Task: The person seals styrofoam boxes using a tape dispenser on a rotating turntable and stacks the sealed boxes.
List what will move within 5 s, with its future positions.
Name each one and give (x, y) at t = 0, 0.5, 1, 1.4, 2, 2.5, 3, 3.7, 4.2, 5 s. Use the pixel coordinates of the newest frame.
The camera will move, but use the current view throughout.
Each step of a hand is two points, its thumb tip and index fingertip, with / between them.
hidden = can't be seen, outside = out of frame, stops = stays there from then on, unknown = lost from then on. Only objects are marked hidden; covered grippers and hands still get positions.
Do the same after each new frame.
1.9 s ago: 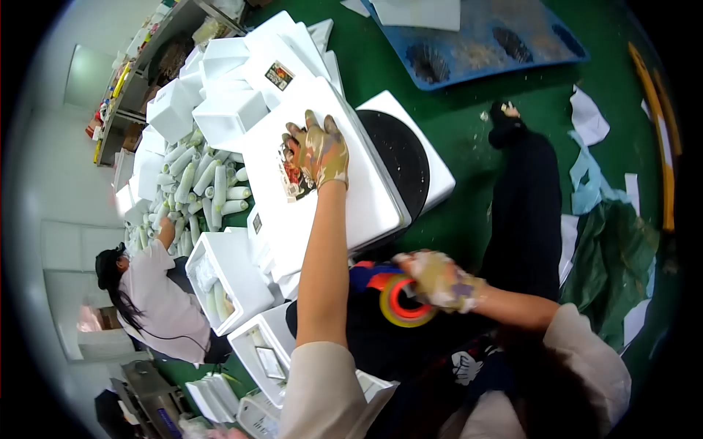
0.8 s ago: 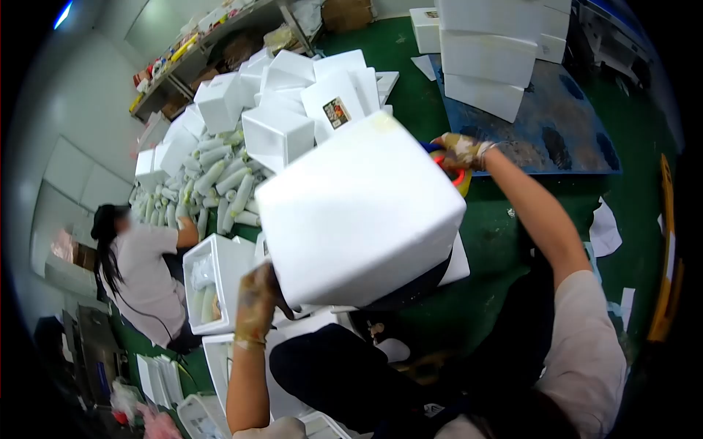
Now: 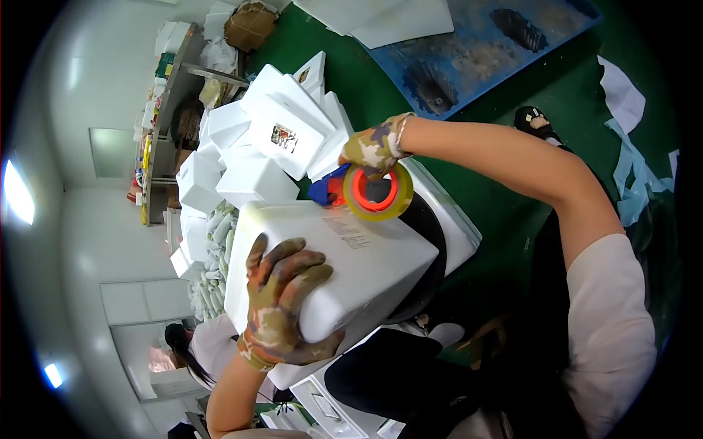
tape dispenser with yellowish tape roll: (365, 190) (370, 178) (355, 185) (364, 184) (434, 212) (357, 166) (357, 194) (361, 189) (453, 195) (469, 276)
white foam box with labelled lid: (330, 280) (340, 278) (335, 288) (369, 265) (322, 312) (301, 277) (318, 283) (275, 309) (314, 243) (311, 282)
round black turntable: (422, 252) (433, 250) (433, 250) (433, 250) (407, 258) (401, 226) (427, 235) (406, 259) (398, 269) (391, 271)
left hand: (337, 328)/(330, 272) (368, 249)/(369, 226) (406, 233)/(387, 211) (347, 263)/(326, 220) (324, 284)/(302, 244) (312, 294)/(301, 259) (286, 208)/(295, 204) (314, 297)/(293, 240) (220, 204)/(217, 206) (234, 208)/(221, 210)
right hand: (369, 174)/(356, 165) (372, 165)/(362, 159) (356, 160)/(349, 156) (367, 170)/(362, 164) (443, 201)/(419, 194) (370, 156)/(356, 141) (361, 181)/(341, 171) (367, 178)/(344, 172) (466, 184)/(430, 160) (483, 257)/(460, 239)

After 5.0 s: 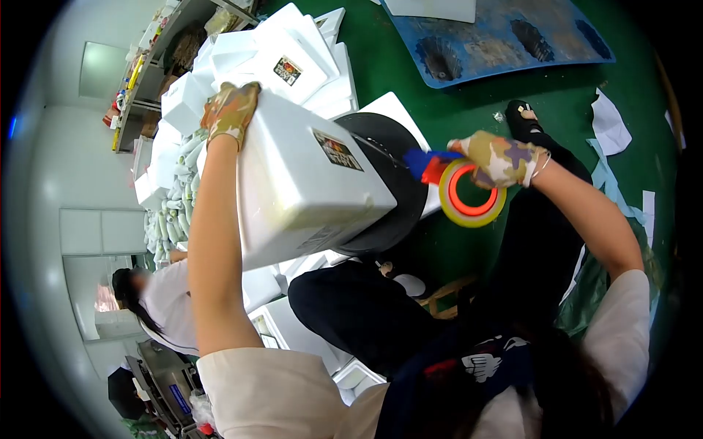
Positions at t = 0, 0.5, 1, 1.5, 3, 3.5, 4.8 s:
tape dispenser with yellowish tape roll: (461, 189) (460, 218) (426, 238) (299, 101) (359, 132) (506, 202) (472, 156)
white foam box with labelled lid: (302, 181) (310, 183) (303, 184) (248, 188) (308, 177) (353, 178) (339, 129)
round black turntable: (384, 181) (388, 163) (383, 168) (383, 168) (383, 168) hidden (387, 186)
left hand: (253, 87)/(233, 92) (242, 92)/(226, 99) (245, 85)/(231, 96) (312, 264)/(280, 249) (374, 267)/(380, 215) (410, 122)/(404, 110) (377, 149)/(370, 116)
right hand: (476, 172)/(457, 154) (477, 204)/(452, 184) (441, 228)/(421, 198) (323, 89)/(285, 73) (370, 126)/(351, 108) (520, 191)/(496, 164) (485, 144)/(456, 124)

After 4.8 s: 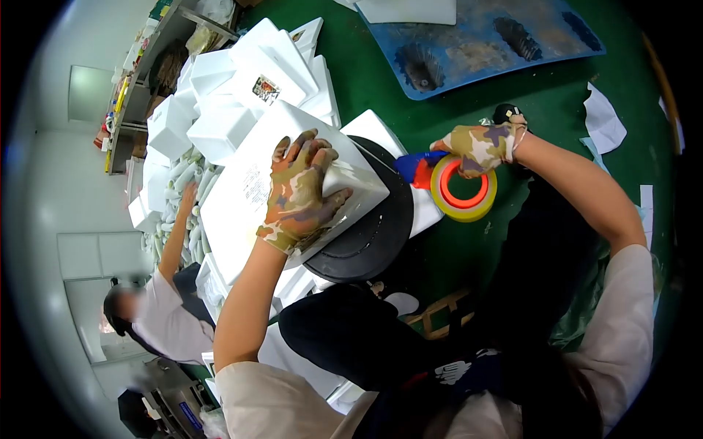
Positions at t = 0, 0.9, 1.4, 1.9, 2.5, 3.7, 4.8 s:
tape dispenser with yellowish tape roll: (453, 184) (396, 282) (463, 191) (293, 120) (492, 37) (207, 315) (470, 168)
white foam box with labelled lid: (291, 192) (290, 224) (273, 222) (279, 212) (387, 40) (433, 32) (433, 32)
white foam box of wrapped corn: (291, 357) (291, 357) (291, 357) (291, 357) hidden (251, 390) (329, 206)
round black turntable: (365, 219) (378, 202) (357, 208) stops
left hand: (345, 192)/(335, 157) (325, 159)/(322, 141) (320, 240)/(320, 222) (304, 297)/(306, 290) (327, 53)/(308, 66) (267, 435)/(266, 434) (247, 249)/(251, 253)
right hand: (466, 172)/(435, 149) (392, 261)/(386, 250) (472, 180)/(466, 157) (293, 126)/(283, 119) (484, 41)/(473, 40) (215, 327)/(213, 318) (444, 179)/(432, 153)

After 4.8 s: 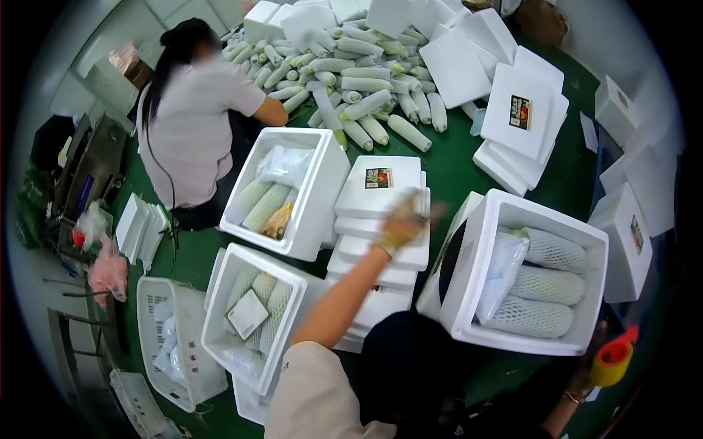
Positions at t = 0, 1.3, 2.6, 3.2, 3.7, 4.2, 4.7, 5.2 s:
tape dispenser with yellowish tape roll: (613, 358) (608, 405) (618, 282) (609, 255) (612, 250) (610, 296) (596, 346) (604, 232)
white foam box of wrapped corn: (527, 274) (527, 274) (522, 286) (547, 287) (556, 287) (551, 293) (538, 292) (577, 291)
white foam lid with label: (379, 184) (367, 63) (516, 267) (536, 278) (547, 283) (544, 284) (531, 273) (588, 292)
round black turntable: (453, 261) (453, 261) (453, 261) (453, 261) (453, 261) (487, 304) (509, 335) (565, 294)
left hand: (432, 212)/(413, 211) (299, 115)/(301, 95) (545, 201)/(522, 188) (594, 216)/(573, 207) (600, 219)/(579, 214) (596, 224)/(575, 217) (590, 209)/(564, 197) (562, 371)/(593, 329)
right hand: (597, 349)/(605, 330) (600, 409)/(613, 391) (619, 293)/(611, 288) (614, 259)/(618, 241) (618, 250)/(618, 231) (615, 300)/(621, 273) (600, 352)/(613, 335) (610, 244)/(612, 218)

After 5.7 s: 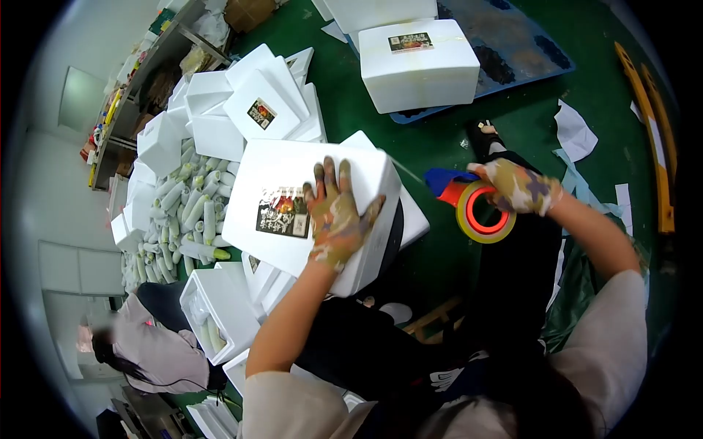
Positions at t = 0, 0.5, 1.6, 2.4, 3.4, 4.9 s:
tape dispenser with yellowish tape roll: (475, 205) (473, 221) (420, 341) (346, 181) (461, 188) (378, 225)
white foam box of wrapped corn: (319, 216) (315, 221) (319, 227) (283, 232) (313, 217) (304, 215)
white foam lid with label: (304, 214) (296, 216) (303, 222) (282, 229) (297, 218) (303, 212)
round black turntable: (391, 236) (376, 233) (380, 214) stops
left hand: (379, 198)/(343, 160) (296, 117)/(286, 115) (321, 192)/(306, 168) (275, 317)/(256, 306) (334, 172)/(331, 173) (256, 262)/(269, 252)
right hand: (492, 193)/(469, 165) (490, 217)/(473, 184) (435, 329)/(434, 315) (367, 188)/(352, 148) (474, 197)/(477, 163) (395, 239)/(385, 201)

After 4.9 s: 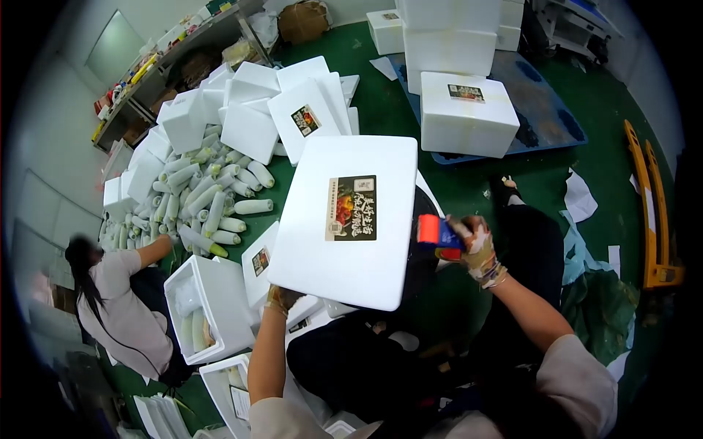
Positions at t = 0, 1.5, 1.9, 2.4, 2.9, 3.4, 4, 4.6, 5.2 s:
tape dispenser with yellowish tape roll: (439, 236) (444, 158) (496, 191) (464, 186) (520, 215) (512, 306) (519, 268) (429, 160) (384, 158)
white foam box of wrapped corn: (346, 223) (393, 176) (373, 187) (388, 208) (396, 215) (385, 230) (384, 225) (344, 207) (347, 211)
white foam lid with label: (346, 219) hidden hidden (421, 235) (419, 225) (409, 222) (416, 212) (406, 181) (389, 192)
round black turntable: (420, 247) (421, 259) (422, 235) (449, 225) (441, 219) (436, 221) (427, 225) stops
left hand: (283, 259)/(298, 252) (458, 186)/(462, 139) (359, 84)/(328, 90) (365, 150)/(348, 117) (396, 123)/(365, 117) (370, 110)/(340, 109) (369, 102)/(339, 103) (339, 284)/(305, 279) (348, 204)/(320, 174)
right hand: (449, 252)/(453, 214) (452, 154)/(436, 142) (507, 187)/(487, 169) (477, 178)/(455, 162) (527, 204)/(504, 190) (519, 298)/(497, 279) (528, 261)/(516, 228) (447, 163)/(429, 125) (393, 155)/(385, 138)

